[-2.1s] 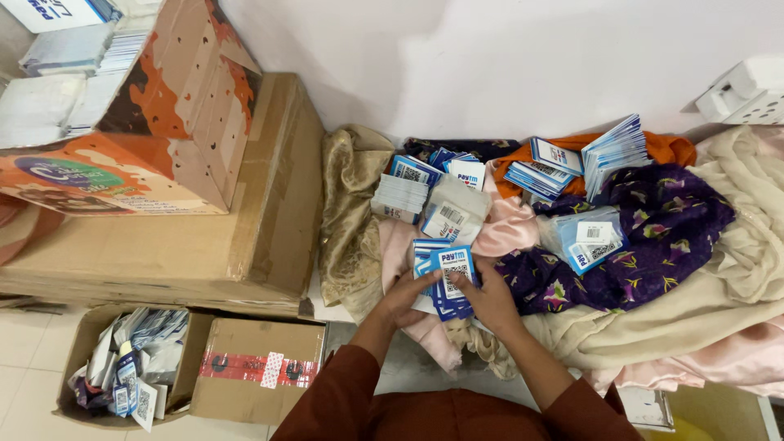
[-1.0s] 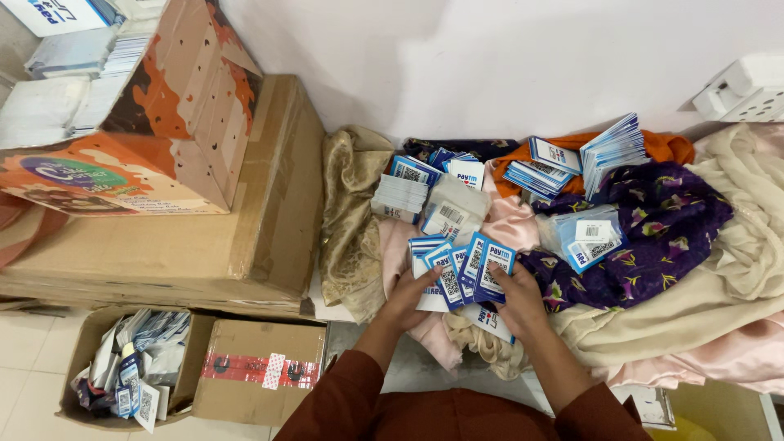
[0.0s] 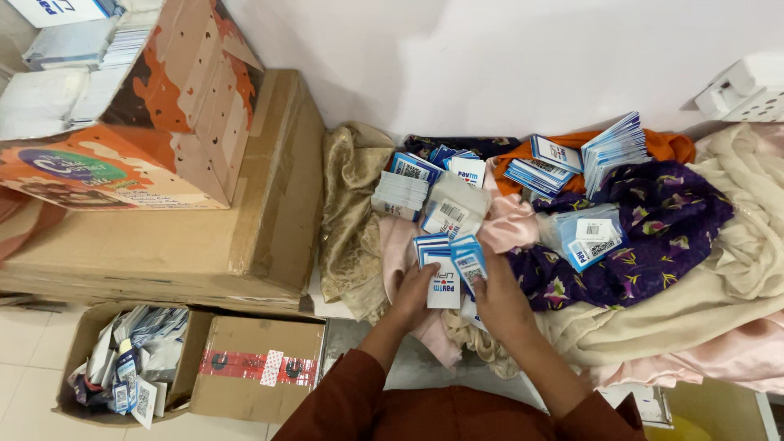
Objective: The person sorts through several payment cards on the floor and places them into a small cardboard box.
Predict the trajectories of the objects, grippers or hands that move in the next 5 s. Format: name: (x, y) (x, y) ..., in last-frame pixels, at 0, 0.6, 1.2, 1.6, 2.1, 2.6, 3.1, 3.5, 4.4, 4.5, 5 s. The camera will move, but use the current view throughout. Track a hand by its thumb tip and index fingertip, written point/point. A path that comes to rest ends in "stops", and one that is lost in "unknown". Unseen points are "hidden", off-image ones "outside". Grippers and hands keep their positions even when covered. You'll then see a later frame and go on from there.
stack of blue Paytm QR cards: (447, 268) (448, 269) (437, 281) (446, 294) (452, 294) (452, 289) (453, 263) (445, 270) (443, 273) stops
left hand: (436, 267)/(446, 259) (440, 263)/(447, 255) (422, 251)/(447, 260) (426, 257)/(454, 262) (436, 256)/(469, 265) (463, 276)/(468, 279) (428, 256)/(452, 248) (440, 259)/(455, 254) (436, 270)/(447, 263) (436, 270)/(448, 262) (444, 271)/(448, 260)
right hand: (482, 275)/(488, 237) (469, 284)/(478, 241) (430, 342)/(432, 271) (445, 351)/(435, 253) (451, 329)/(443, 250) (445, 334)/(456, 244) (471, 275)/(465, 247) (444, 289)/(466, 252) (490, 268)/(489, 259) (493, 277)/(492, 277) (490, 282)/(476, 272)

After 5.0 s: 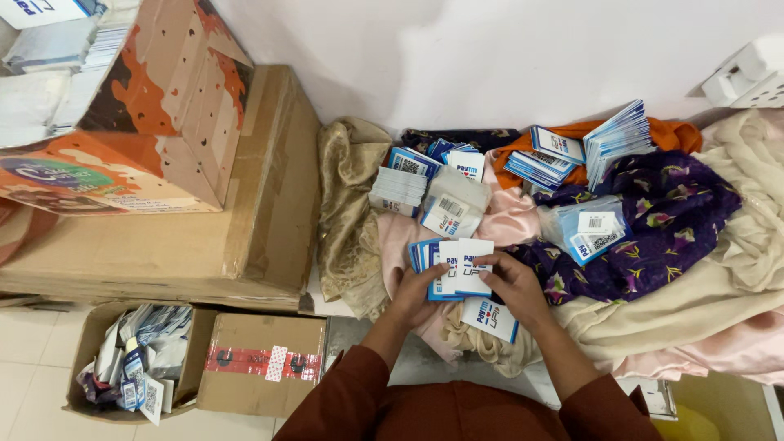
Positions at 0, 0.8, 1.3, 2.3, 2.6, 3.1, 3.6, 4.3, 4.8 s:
fanned bunch of Paytm QR cards: (474, 266) (467, 265) (495, 260) (517, 253) (487, 264) (480, 263) (490, 263) (484, 262) (477, 269)
right hand: (490, 277)/(476, 266) (479, 269)/(476, 255) (501, 263)/(498, 250) (520, 271)/(508, 256) (488, 268)/(485, 259) (486, 267)/(488, 251) (490, 266)/(497, 245) (486, 266)/(501, 241) (482, 271)/(489, 255)

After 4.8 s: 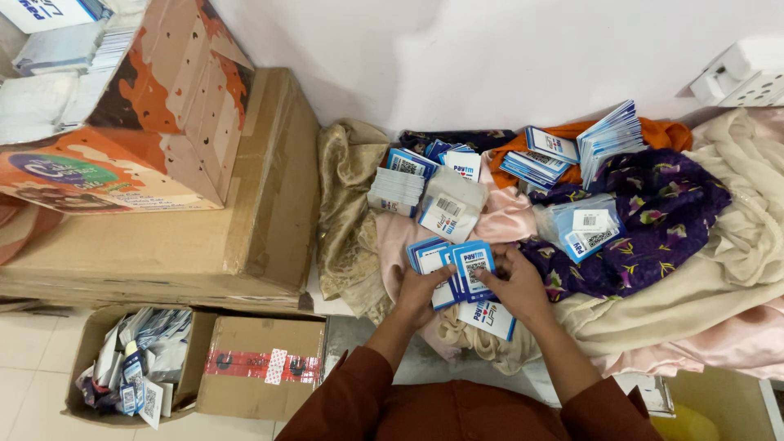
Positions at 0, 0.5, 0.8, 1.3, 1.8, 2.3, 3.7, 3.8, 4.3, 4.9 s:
fanned bunch of Paytm QR cards: (474, 268) (480, 268) (494, 261) (498, 265) (483, 267) (480, 263) (497, 269) (497, 270) (514, 257) (520, 229)
left hand: (453, 267)/(451, 255) (452, 266)/(451, 253) (434, 269)/(451, 250) (449, 271)/(447, 250) (449, 267)/(448, 254) (445, 261)/(450, 253) (443, 259)/(444, 246) (440, 258)/(444, 248) (439, 258)/(446, 249) (452, 267)/(452, 253)
right hand: (480, 271)/(486, 254) (485, 266)/(487, 250) (499, 261)/(508, 241) (495, 269)/(493, 263) (468, 286)/(478, 282) (471, 280)/(478, 268) (492, 269)/(497, 268) (494, 265)/(498, 267) (518, 256)/(522, 252) (507, 237)/(514, 214)

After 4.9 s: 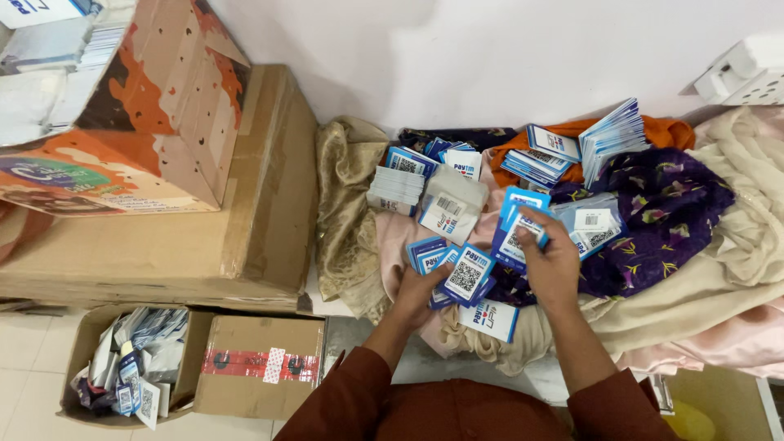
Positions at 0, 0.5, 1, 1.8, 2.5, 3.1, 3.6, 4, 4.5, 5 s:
fanned bunch of Paytm QR cards: (521, 228) (487, 270) (498, 263) (494, 272) (497, 266) (491, 276) (492, 277) (492, 276) (495, 260) (457, 292)
right hand: (508, 236)/(515, 212) (487, 266)/(487, 260) (503, 255)/(503, 246) (494, 266)/(491, 252) (498, 262)/(505, 248) (488, 273)/(488, 262) (487, 272)/(484, 256) (488, 270)/(486, 259) (495, 268)/(508, 254) (451, 286)/(454, 271)

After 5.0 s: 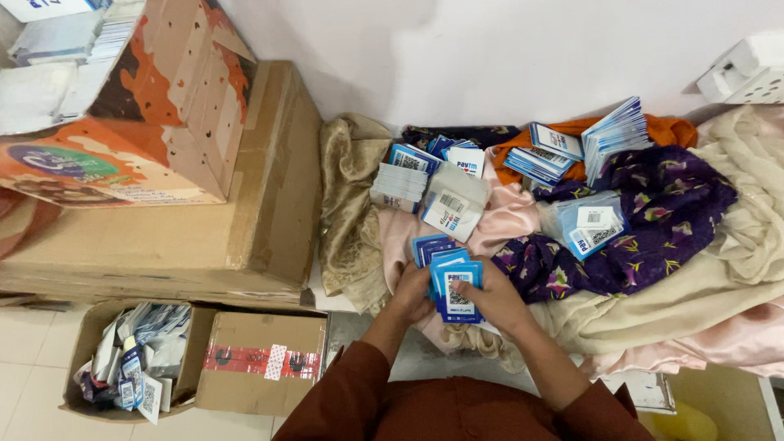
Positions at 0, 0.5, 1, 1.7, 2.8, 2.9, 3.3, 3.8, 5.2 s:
fanned bunch of Paytm QR cards: (459, 289) (481, 265) (482, 260) (491, 264) (491, 282) (496, 279) (494, 277) (497, 281) (531, 265)
right hand: (453, 283)/(457, 269) (486, 258)/(480, 248) (487, 254)/(480, 244) (495, 258)/(493, 246) (489, 278)/(489, 262) (496, 270)/(494, 255) (496, 271)/(491, 255) (500, 273)/(496, 261) (529, 272)/(536, 254)

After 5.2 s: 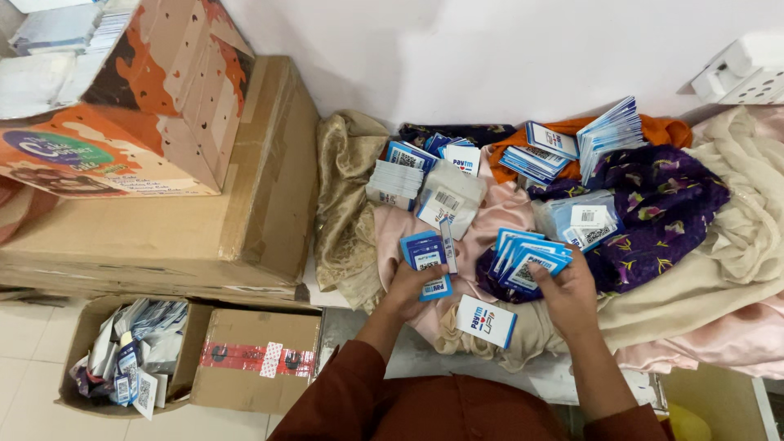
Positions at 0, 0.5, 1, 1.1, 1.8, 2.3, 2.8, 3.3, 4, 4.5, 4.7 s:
stack of blue Paytm QR cards: (426, 265) (431, 267) (435, 276) (434, 277) (440, 274) (429, 260) (445, 279) (434, 275) (448, 295) (446, 286) (452, 276)
fanned bunch of Paytm QR cards: (529, 261) (503, 266) (482, 269) (482, 271) (499, 261) (496, 290) (526, 260) (524, 271) (502, 285) (522, 267) (510, 277)
left hand: (443, 270)/(445, 249) (448, 270)/(452, 261) (443, 259)/(447, 253) (437, 254)/(447, 253) (438, 266)/(447, 254) (446, 255)/(443, 237) (466, 286)/(462, 262) (448, 269)/(441, 246) (461, 289)/(468, 288) (448, 268)/(463, 273) (439, 267)/(465, 261)
right hand: (527, 268)/(534, 249) (513, 261)/(509, 250) (485, 262)/(483, 251) (482, 263)/(482, 252) (504, 251)/(502, 241) (499, 280)/(494, 270) (534, 252)/(535, 237) (536, 264)/(534, 245) (506, 280)/(501, 258) (526, 260)/(529, 242) (517, 267)/(512, 251)

